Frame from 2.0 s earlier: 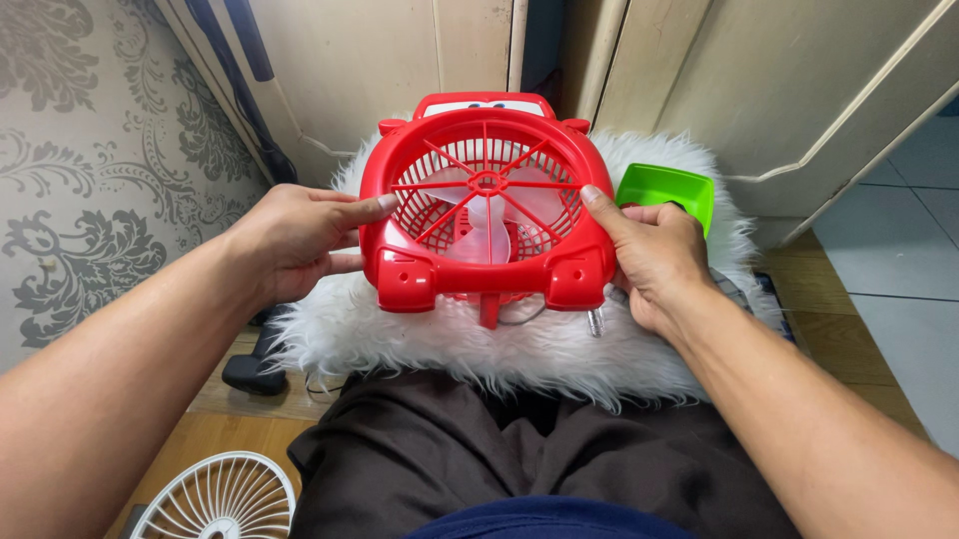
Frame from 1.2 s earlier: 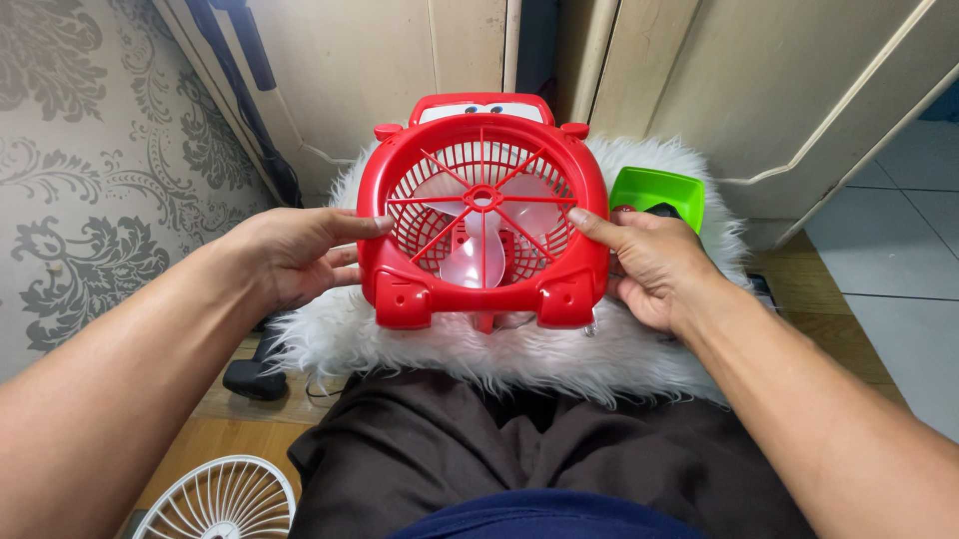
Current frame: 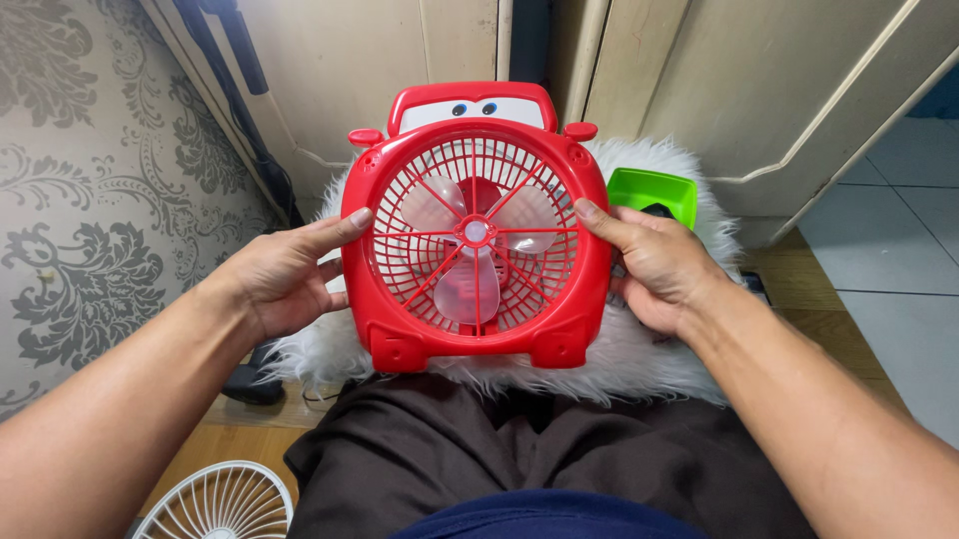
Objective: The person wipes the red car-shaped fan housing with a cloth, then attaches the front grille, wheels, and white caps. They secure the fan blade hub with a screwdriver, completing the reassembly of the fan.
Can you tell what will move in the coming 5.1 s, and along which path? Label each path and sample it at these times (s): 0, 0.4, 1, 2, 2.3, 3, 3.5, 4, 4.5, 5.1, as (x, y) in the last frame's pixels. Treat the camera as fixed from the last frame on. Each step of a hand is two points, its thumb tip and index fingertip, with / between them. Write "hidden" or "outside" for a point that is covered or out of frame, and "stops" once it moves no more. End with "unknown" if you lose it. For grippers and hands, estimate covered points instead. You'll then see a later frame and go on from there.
red car-shaped fan: (475, 229) (477, 225) (478, 217) (476, 189) (472, 202) (478, 201) (478, 200) (478, 199) (471, 201) (482, 205)
black toy wheel: hidden hidden hidden hidden hidden (658, 224) (658, 224) (651, 217) (628, 221) (591, 180)
left hand: (361, 212)/(381, 216) (369, 201)/(383, 211) (380, 229)/(390, 238) (383, 246)/(385, 230) (383, 247)/(383, 243) (393, 268)/(405, 254) (390, 227)/(394, 244) (469, 232)/(417, 165) (488, 283)/(410, 177) (518, 240)/(526, 177)
right hand: (587, 203)/(569, 207) (587, 201)/(572, 214) (580, 220)/(572, 242) (575, 220)/(566, 229) (567, 222)/(558, 235) (567, 260)/(550, 258) (577, 245)/(560, 256) (646, 217)/(668, 192) (635, 229)/(652, 208) (613, 178)/(606, 185)

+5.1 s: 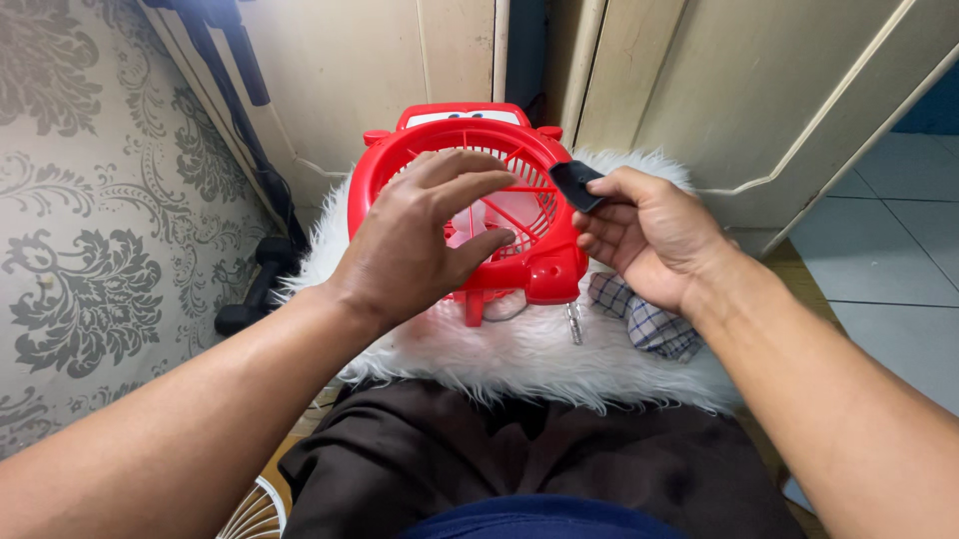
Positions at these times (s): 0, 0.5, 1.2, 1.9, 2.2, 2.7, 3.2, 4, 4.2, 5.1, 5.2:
black toy wheel: (577, 184) (529, 163) (575, 234) (423, 253) (393, 260) (388, 265) (393, 275) hidden hidden hidden hidden
black toy wheel: (618, 229) (618, 229) (618, 229) (618, 229) (618, 229) (618, 229) (618, 229) (640, 230) (648, 216) (571, 255) (569, 255)
left hand: (504, 240)/(511, 179) (515, 204)/(512, 185) (477, 304)/(485, 217) (349, 207)/(381, 246) (340, 210)/(385, 246) (379, 249)/(393, 248) (407, 254)/(388, 228) (463, 308)/(478, 202) stops
right hand: (599, 183)/(592, 189) (560, 158)/(535, 176) (598, 240)/(579, 220) (447, 262)/(423, 232) (417, 266)/(399, 242) (413, 272)/(403, 239) (484, 223)/(489, 213) (644, 241)/(644, 212) (647, 220)/(649, 206) (553, 285)/(571, 230) (540, 281)/(576, 229)

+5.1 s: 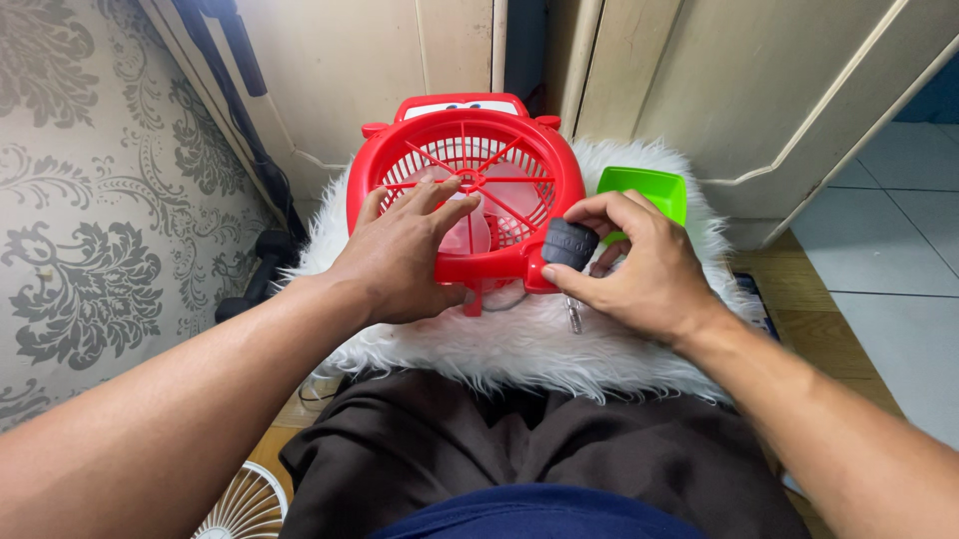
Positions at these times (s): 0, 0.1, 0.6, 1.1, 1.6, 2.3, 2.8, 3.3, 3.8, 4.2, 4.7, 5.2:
black toy wheel: hidden hidden hidden hidden hidden (398, 278) (399, 283) (392, 293) (396, 282) (395, 277) (410, 283) (413, 295)
black toy wheel: (569, 244) (567, 244) (555, 255) (555, 259) (549, 262) (554, 269) (554, 281) (550, 297) (554, 281) (555, 269) stops
left hand: (462, 303)/(475, 192) (465, 302)/(474, 194) (465, 303)/(477, 193) (465, 304)/(479, 195) (463, 302)/(476, 193) (427, 224)/(377, 154) (386, 272)/(398, 267) (381, 286)/(397, 267) (388, 271)/(402, 269) (428, 260)/(340, 134) (456, 281)/(372, 182) (461, 277)/(393, 164)
right hand: (552, 275)/(570, 220) (538, 271)/(576, 218) (518, 277)/(580, 251) (567, 238)/(563, 254) (556, 249)/(547, 265) (563, 255)/(546, 265) (563, 268)/(544, 262) (559, 288)/(548, 261) (564, 270)/(550, 261) (594, 225)/(585, 246) (652, 235)/(645, 221) (630, 182)/(626, 170)

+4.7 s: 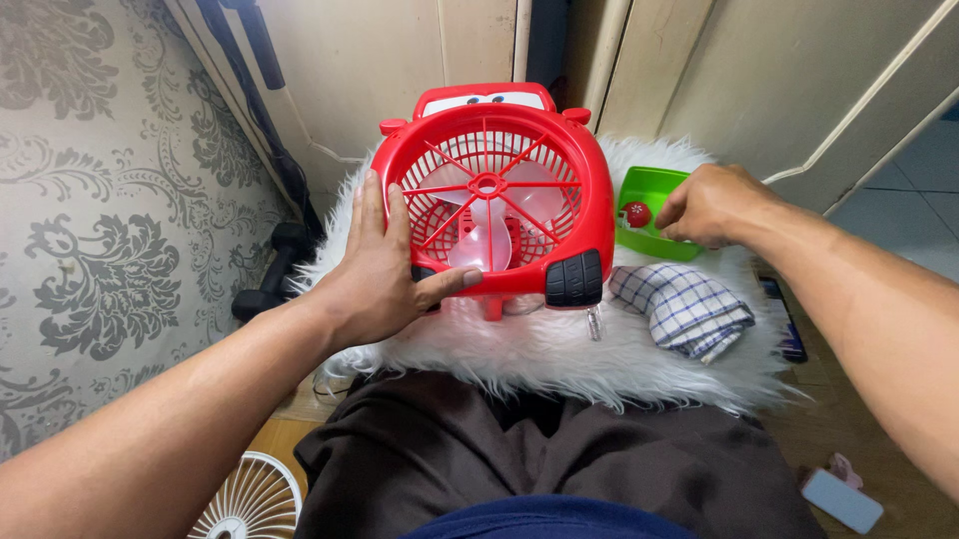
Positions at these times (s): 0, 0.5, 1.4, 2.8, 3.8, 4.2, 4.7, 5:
black toy wheel: (424, 284) (428, 297) hidden (406, 291) (416, 292) stops
small white cap: hidden (642, 176) (564, 191) (607, 147) (635, 131) (589, 119) (572, 119) (571, 119)
left hand: (471, 283)/(387, 181) (477, 280)/(409, 163) (540, 178)/(553, 201) (490, 266)/(404, 141) (505, 283)/(410, 139) (512, 289)/(405, 139) stops
right hand: (671, 237)/(664, 223) (651, 183)/(647, 171) (589, 197)/(579, 185) (602, 160)/(612, 134) (660, 95)/(633, 132) (585, 86)/(593, 121) (559, 89)/(574, 115) (558, 94)/(576, 117)

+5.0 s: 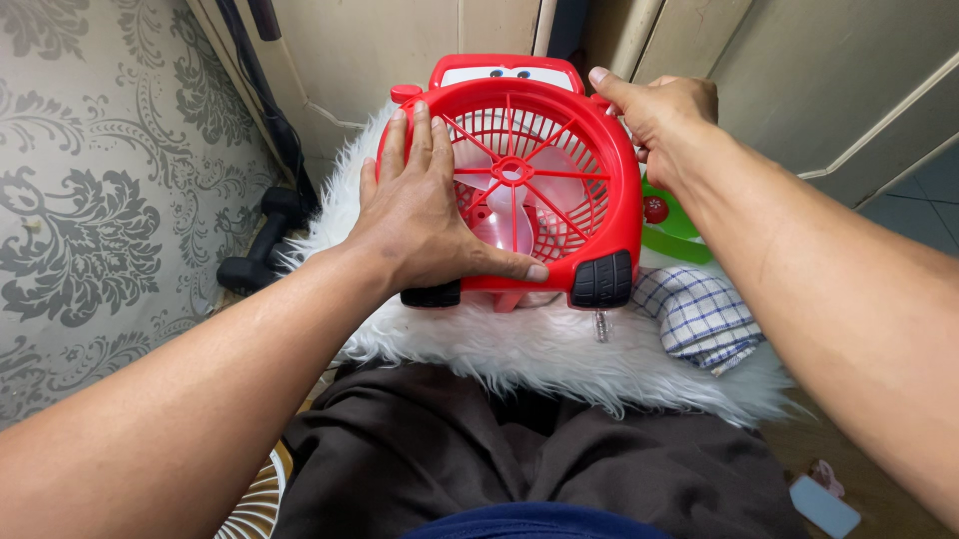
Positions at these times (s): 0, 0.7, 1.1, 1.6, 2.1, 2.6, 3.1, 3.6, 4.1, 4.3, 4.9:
small white cap: hidden hidden hidden hidden hidden hidden hidden hidden (662, 174) (640, 130) (566, 147)
left hand: (534, 289)/(432, 113) (538, 287)/(435, 112) (534, 286)/(433, 111) (536, 283)/(431, 113) (534, 285)/(432, 114) (537, 282)/(442, 124) (529, 288)/(431, 115) (530, 292)/(430, 119) (532, 247)/(463, 111) (539, 175)/(513, 100) (560, 159)/(554, 150)
right hand: (595, 78)/(612, 106) (596, 83)/(606, 99) (613, 110)/(603, 104) (603, 104)/(601, 106) (606, 113)/(603, 109) (607, 107)/(599, 113) (668, 178)/(666, 168) (653, 232)/(650, 223) (666, 170)/(670, 177) (657, 129)/(650, 137) (595, 137)/(576, 142)

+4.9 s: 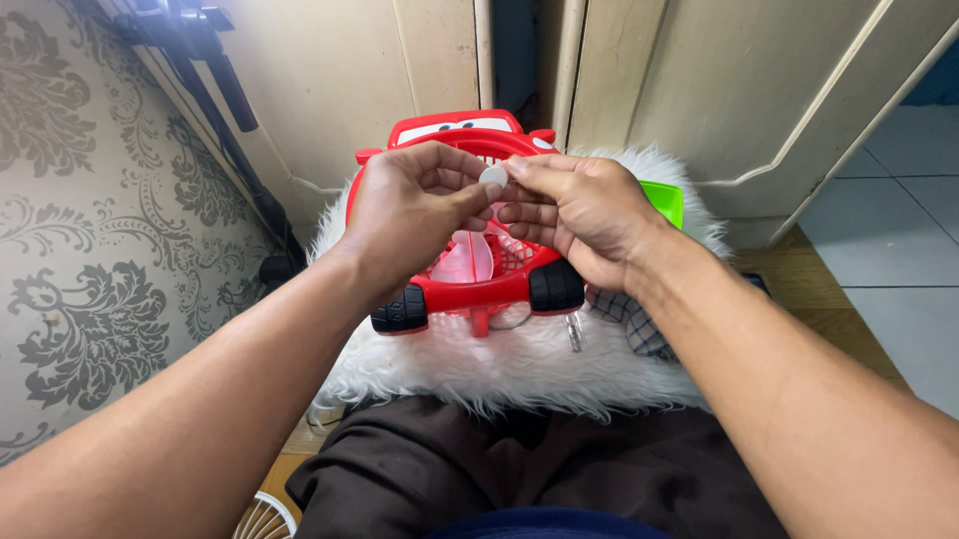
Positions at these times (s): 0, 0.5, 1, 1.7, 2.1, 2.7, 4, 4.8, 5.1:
small white cap: (493, 178) (480, 196) (472, 213) (371, 151) (373, 159) (363, 156) (378, 161) stops
left hand: (488, 188)/(485, 182) (473, 198)/(482, 202) (465, 203)/(468, 191) (360, 148)/(359, 159) (360, 154)/(364, 161) (344, 139)/(364, 166) (368, 170)/(375, 158) (368, 161)/(375, 152) (376, 162)/(374, 155)
right hand: (514, 166)/(502, 173) (500, 191)/(494, 188) (477, 197)/(474, 192) (524, 204)/(526, 196) (537, 210)/(563, 167) (534, 220)/(571, 168) stops

